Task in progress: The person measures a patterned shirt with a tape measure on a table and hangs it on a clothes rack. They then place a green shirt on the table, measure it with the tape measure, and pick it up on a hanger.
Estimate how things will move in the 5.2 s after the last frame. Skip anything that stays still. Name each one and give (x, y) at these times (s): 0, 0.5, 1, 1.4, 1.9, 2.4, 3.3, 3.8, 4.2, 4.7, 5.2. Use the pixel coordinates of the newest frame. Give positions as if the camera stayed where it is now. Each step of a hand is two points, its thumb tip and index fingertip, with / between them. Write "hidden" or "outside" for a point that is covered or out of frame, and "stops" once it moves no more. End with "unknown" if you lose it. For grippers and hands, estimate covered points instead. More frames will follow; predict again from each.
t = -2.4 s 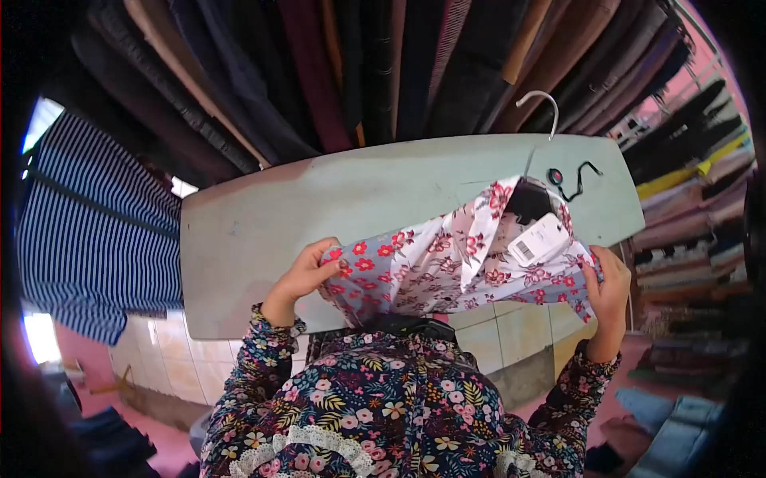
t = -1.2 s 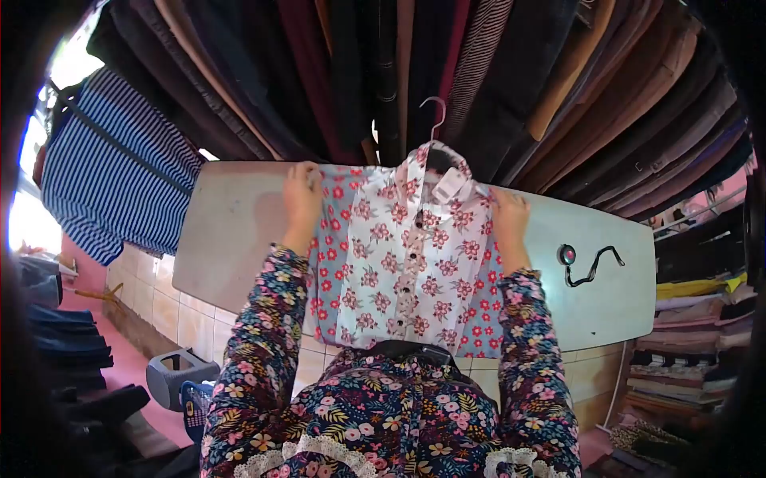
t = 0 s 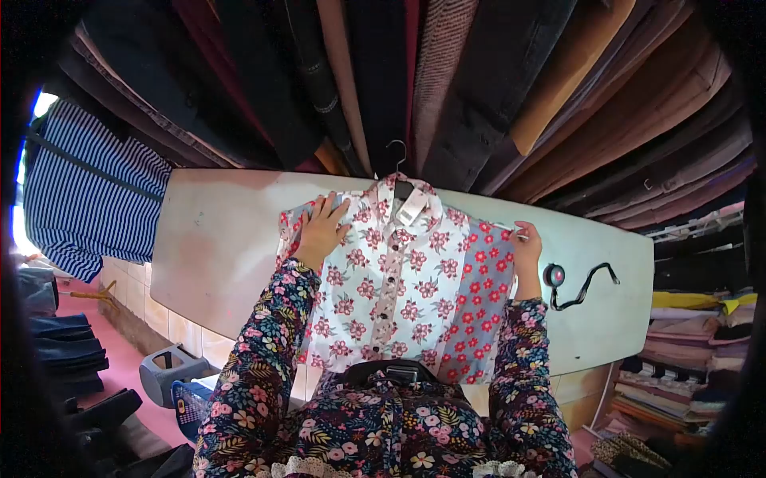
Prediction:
round black tape measure with strap: (554, 275) (554, 275) (565, 282) (487, 297) (495, 284) (495, 285) (459, 303) (379, 305) (367, 297) (345, 288) (343, 287)
left hand: (347, 227)/(346, 202) (313, 216)/(315, 193) (306, 297)/(296, 273) (320, 292)/(302, 266) (319, 292)/(302, 266) (276, 274)/(271, 254) (339, 300)/(346, 287) (352, 303)/(359, 306) (309, 288)/(308, 284) (278, 274)/(276, 272) (282, 286)/(276, 274)
right hand: (510, 235)/(515, 221) (482, 250)/(502, 229) (557, 288)/(568, 271) (479, 304)/(487, 284) (486, 296)/(495, 277) (485, 294)/(494, 277) (456, 305)/(449, 291) (368, 322)/(360, 298) (356, 308)/(361, 294) (338, 298)/(339, 282) (338, 296)/(340, 280)

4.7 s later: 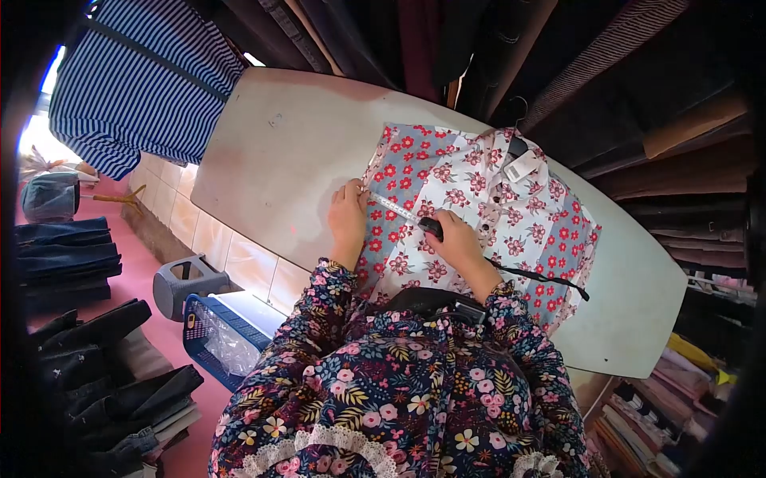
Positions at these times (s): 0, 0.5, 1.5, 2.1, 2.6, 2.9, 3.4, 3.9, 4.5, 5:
round black tape measure with strap: (431, 227) (430, 226) (475, 244) (525, 268) (564, 290) (580, 297) (588, 301) stops
left hand: (367, 193)/(364, 192) (369, 208)/(366, 193) (375, 216)/(363, 189) stops
right hand: (429, 235)/(436, 218) (428, 233)/(436, 216) (472, 248)/(479, 236) (520, 273)/(527, 262) (557, 294)/(565, 282) (570, 301)/(578, 290) (579, 304)/(585, 292) (584, 306)/(591, 294) stops

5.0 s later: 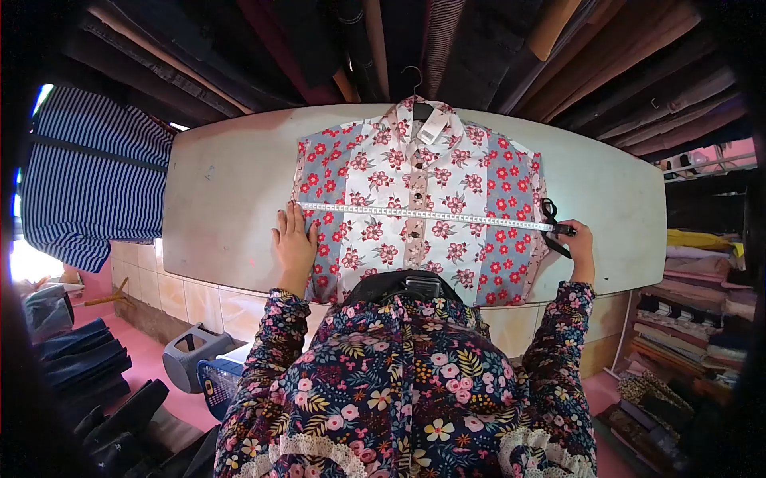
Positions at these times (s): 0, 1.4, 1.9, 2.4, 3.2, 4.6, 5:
round black tape measure with strap: (564, 231) (535, 235) (564, 208) (501, 154) (532, 144) (550, 151) (577, 178)
right hand: (562, 238)/(561, 225) (531, 233)/(534, 230) (561, 208)/(560, 205) (500, 156)/(504, 144) (531, 153)/(533, 143) (545, 164)/(547, 152) (573, 182)/(575, 173)

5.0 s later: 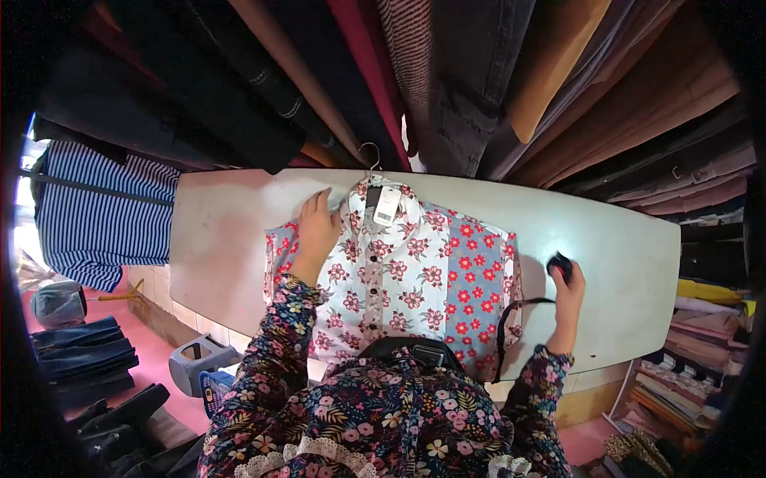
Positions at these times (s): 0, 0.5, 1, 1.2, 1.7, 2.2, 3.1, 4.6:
floral patterned shirt on a hanger: (381, 277) (384, 277) (372, 325) (360, 327) (399, 243) (373, 253) (404, 244) (396, 252)
round black tape measure with strap: (559, 266) (569, 402) (599, 357) (614, 329) (647, 222) (530, 285) (567, 253) (496, 216)
left hand: (336, 208)/(329, 188) (341, 232)/(328, 223) (312, 287)/(303, 267) (290, 289)/(273, 273) (223, 290)/(219, 275) (230, 271)/(222, 269) (304, 251)/(285, 225) (381, 222)/(377, 178)
right hand: (553, 271)/(558, 259) (602, 394)/(589, 392) (500, 367)/(491, 363) (513, 379)/(506, 372) (661, 207)/(656, 188) (531, 279)/(550, 261) (560, 241)/(571, 219) (482, 197)/(494, 168)

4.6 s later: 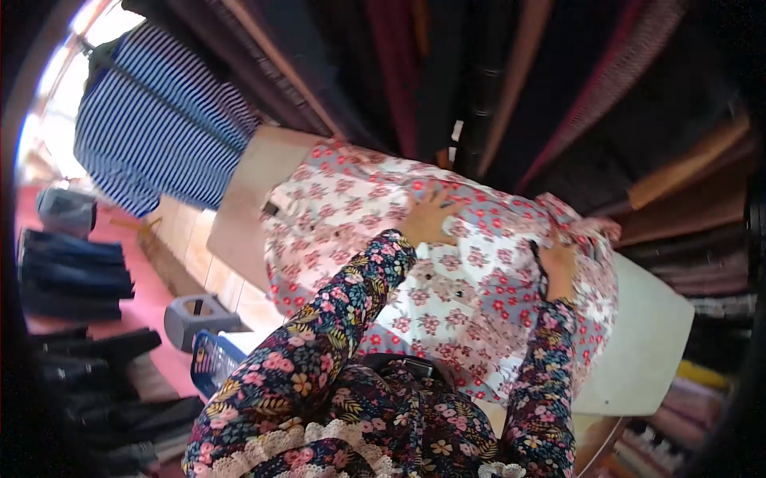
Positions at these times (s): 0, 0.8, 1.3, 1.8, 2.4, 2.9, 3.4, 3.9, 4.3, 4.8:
floral patterned shirt on a hanger: (449, 272) (445, 254) stops
round black tape measure with strap: (547, 264) (504, 429) (350, 290) (334, 276) (308, 253) (318, 240) (319, 237) (320, 235) (330, 241) (350, 255)
left hand: (451, 242)/(459, 200) (281, 246)/(279, 228) (275, 245)/(282, 226) (267, 234)/(270, 219) (294, 249)/(304, 245) (273, 214)/(272, 213) (287, 235)/(280, 218) (293, 239)/(284, 216) (293, 242)/(288, 222) (297, 245)/(290, 222)
right hand: (540, 244)/(556, 222) (532, 446)/(513, 413) (346, 288)/(357, 271) (328, 277)/(338, 262) (301, 259)/(305, 245) (316, 246)/(320, 233) (317, 243)/(322, 230) (318, 241)/(321, 230) (326, 246)/(330, 232) (349, 261)/(354, 247)

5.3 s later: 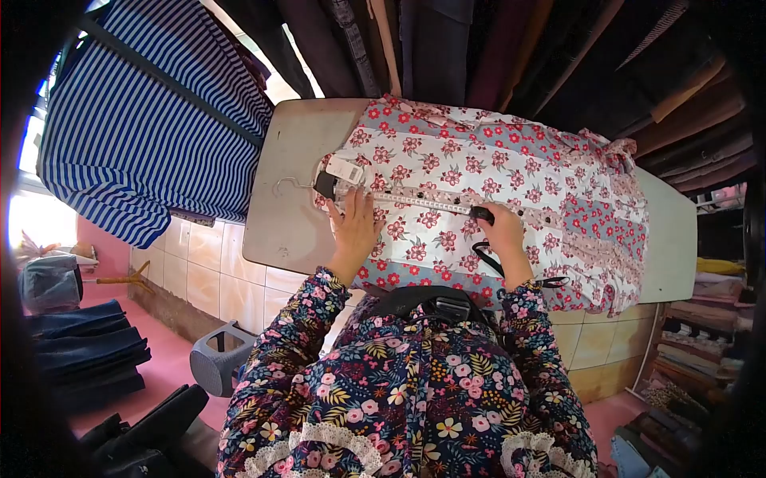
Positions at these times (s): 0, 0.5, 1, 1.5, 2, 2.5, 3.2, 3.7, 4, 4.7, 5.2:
round black tape measure with strap: (481, 214) (504, 221) (531, 228) (550, 232) (571, 234) (587, 237) (615, 240) (639, 244) (648, 248) (661, 251) (659, 250)
left hand: (383, 220)/(370, 194) (389, 227)/(381, 197) (399, 228)/(384, 199) (407, 228)/(402, 203) (420, 231)/(413, 204) (424, 229)/(421, 206) (436, 233)/(435, 208) stops
right hand: (480, 220)/(482, 206) (501, 226)/(504, 212) (527, 235)/(531, 220) (544, 239)/(548, 225) (565, 240)/(568, 226) (580, 242)/(583, 229) (607, 245)/(610, 233) (628, 249)/(631, 237) (637, 252)/(639, 240) (647, 256)/(649, 246) (645, 255)/(646, 245)

